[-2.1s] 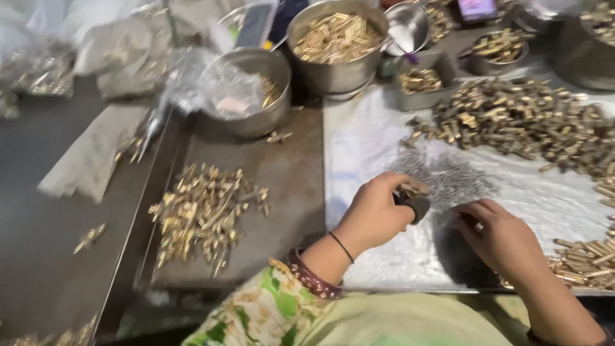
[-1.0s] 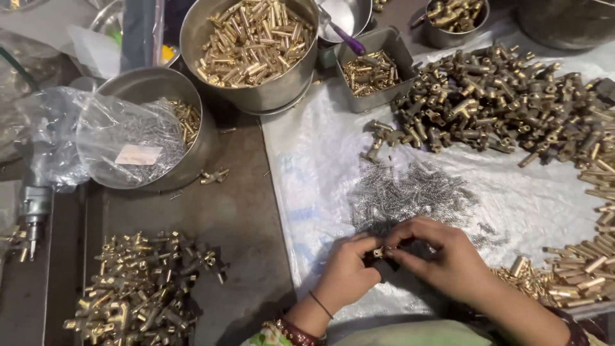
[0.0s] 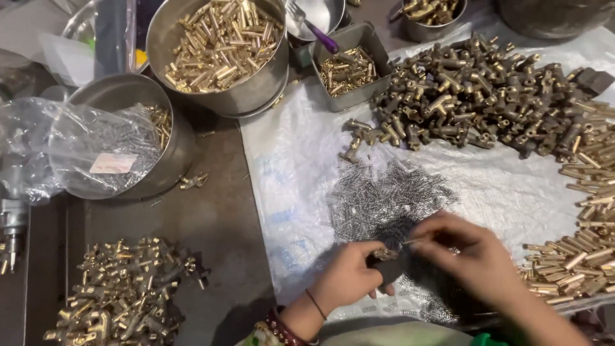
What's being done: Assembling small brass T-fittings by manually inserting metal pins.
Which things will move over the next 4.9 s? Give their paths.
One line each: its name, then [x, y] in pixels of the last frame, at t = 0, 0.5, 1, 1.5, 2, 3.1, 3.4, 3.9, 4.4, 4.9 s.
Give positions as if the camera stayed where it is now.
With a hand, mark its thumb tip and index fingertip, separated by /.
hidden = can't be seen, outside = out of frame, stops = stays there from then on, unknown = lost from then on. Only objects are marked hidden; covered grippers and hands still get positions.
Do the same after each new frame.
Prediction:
brass T-fitting: [385, 255] [396, 278] [387, 272] [388, 286] hidden [303, 222] [352, 207] [372, 259] [359, 253] [368, 271]
left hand: [393, 269]/[395, 267] [400, 298]/[396, 287] [393, 287]/[393, 280] [406, 306]/[410, 296] [341, 344]/[353, 329] [308, 230]/[301, 211] [363, 222]/[355, 196] [362, 239]/[383, 249] [346, 232]/[368, 252] [360, 239]/[373, 263]
right hand: [422, 249]/[416, 238] [412, 271]/[403, 266] [402, 266]/[403, 263] [408, 288]/[398, 281] [560, 315]/[553, 300] [406, 275]/[409, 231] [463, 242]/[457, 216] [472, 220]/[463, 204] [447, 234]/[454, 223] [378, 278]/[376, 265]

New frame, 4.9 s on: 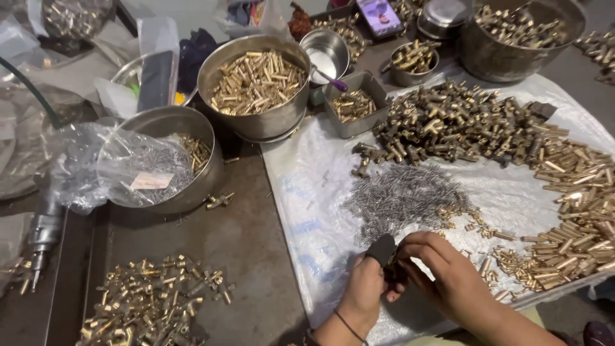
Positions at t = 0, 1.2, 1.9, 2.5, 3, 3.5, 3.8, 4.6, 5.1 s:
brass T-fitting: [393, 269] hidden [413, 279] [396, 260] [412, 271] [415, 277] [416, 277] [395, 274] [390, 286]
left hand: [382, 239]/[397, 261] [397, 262]/[399, 257] [413, 292]/[416, 276] [398, 280]/[414, 260] [408, 293]/[418, 275] [414, 294]/[423, 281] [427, 292]/[432, 286] [401, 255]/[413, 275] [385, 245]/[399, 266]
right hand: [406, 267]/[403, 253] [514, 226]/[507, 214] [427, 276]/[427, 266] [492, 243]/[493, 232] [431, 257]/[417, 256] [432, 267]/[421, 262] [434, 274]/[421, 271] [460, 249]/[449, 232] [413, 275]/[407, 260]

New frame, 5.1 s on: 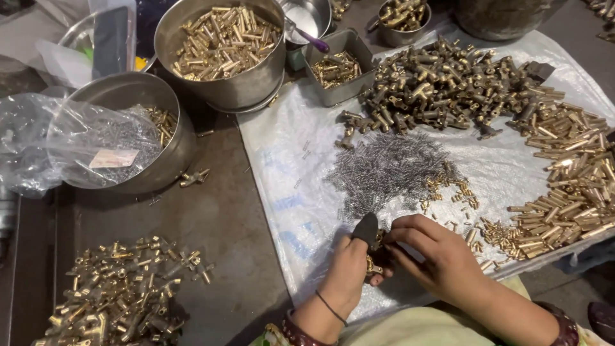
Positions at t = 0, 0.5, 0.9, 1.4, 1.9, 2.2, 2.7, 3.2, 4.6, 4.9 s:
brass T-fitting: [373, 263] [380, 278] [370, 266] hidden hidden hidden hidden hidden hidden hidden
brass T-fitting: [488, 132] [488, 132] [480, 140] [376, 240] [385, 250] [383, 249] [383, 245] [380, 244] [389, 257] [386, 253]
left hand: [368, 222]/[382, 243] [385, 249]/[398, 252] [377, 235]/[388, 246] [389, 251]/[389, 238] [394, 265]/[393, 248] [400, 263]/[391, 246] [406, 261]/[405, 247] [402, 252]/[401, 251] [398, 262]/[397, 245] [403, 263]/[404, 250]
right hand: [396, 253]/[390, 238] [425, 212]/[422, 199] [480, 148]/[482, 130] [467, 135]/[479, 124] [407, 244]/[401, 233] [400, 254]/[400, 244] [506, 203]/[515, 191] [460, 224]/[451, 204] [404, 249]/[399, 242] [405, 246]/[396, 238]

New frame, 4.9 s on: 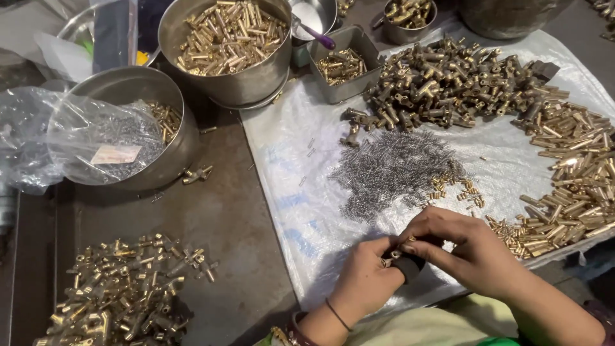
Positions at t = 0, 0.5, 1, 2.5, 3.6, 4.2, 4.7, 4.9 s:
brass T-fitting: [396, 254] [407, 270] [393, 253] hidden hidden hidden hidden hidden
heap of dark brass T-fittings: [447, 85] [447, 85] [447, 85] [447, 85] [434, 115] stops
left hand: [412, 264]/[412, 251] [400, 252]/[412, 264] [391, 238]/[405, 261] [221, 274]/[222, 248] [179, 305]/[158, 264] [412, 259]/[414, 225] [418, 253]/[411, 232] [421, 262]/[423, 236]
right hand: [415, 247]/[406, 240] [419, 260]/[405, 251] [466, 208]/[457, 196] [551, 53]/[544, 52] [501, 165]/[499, 157] [470, 221]/[465, 202] [464, 226]/[459, 209] [440, 248]/[440, 239]

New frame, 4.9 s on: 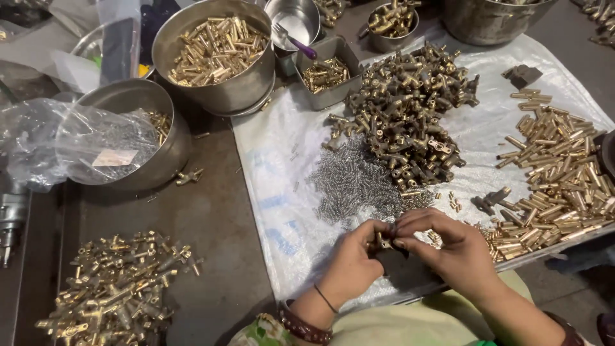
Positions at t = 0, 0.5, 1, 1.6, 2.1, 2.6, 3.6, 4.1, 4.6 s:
brass T-fitting: [383, 242] [376, 239] [376, 239] [384, 248] [389, 250] [370, 258] [373, 252] hidden hidden
brass T-fitting: [494, 198] [494, 198] [494, 198] [494, 198] [494, 198] [494, 198] [494, 198] [489, 196] [356, 231]
long brass pin: hidden hidden [434, 196] [388, 241] [393, 243] hidden hidden hidden hidden
left hand: [392, 259]/[394, 234] [388, 250]/[399, 245] [383, 258]/[389, 238] [381, 269]/[394, 252] [390, 270]/[399, 256] [372, 237]/[381, 255] [363, 231]/[373, 242] [370, 225]/[384, 249] [372, 241]/[377, 218]
right hand: [404, 245]/[403, 236] [459, 226]/[452, 210] [446, 211]/[443, 200] [395, 238]/[391, 238] [401, 234]/[396, 233] [460, 192]/[455, 180] [385, 254]/[382, 239] [486, 206]/[490, 185] [425, 247]/[429, 229]

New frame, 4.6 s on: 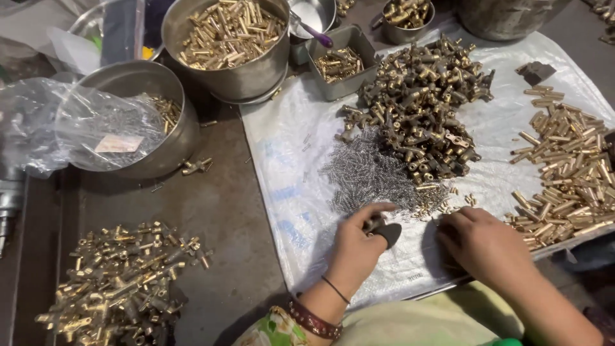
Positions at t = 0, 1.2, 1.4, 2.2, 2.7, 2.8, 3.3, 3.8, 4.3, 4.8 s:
brass T-fitting: [375, 224] [394, 236] [399, 238] [392, 250] [381, 233] [382, 233] [388, 239] [385, 244] hidden hidden
brass T-fitting: hidden hidden hidden hidden hidden hidden hidden hidden [471, 162] [394, 231]
left hand: [389, 234]/[395, 211] [394, 256]/[404, 238] [398, 257]/[411, 242] [391, 237]/[404, 242] [375, 210]/[395, 243] [374, 210]/[391, 237] [381, 225]/[396, 238] [383, 219]/[402, 238] [386, 225]/[400, 239] [389, 223]/[400, 223]
right hand: [441, 241]/[445, 223] [497, 199]/[506, 190] [436, 222]/[427, 207] [486, 200]/[485, 190] [421, 234]/[414, 220] [408, 242]/[397, 228] [407, 246]/[405, 234] [406, 245]/[405, 235] [475, 176]/[474, 152] [434, 221]/[428, 188]

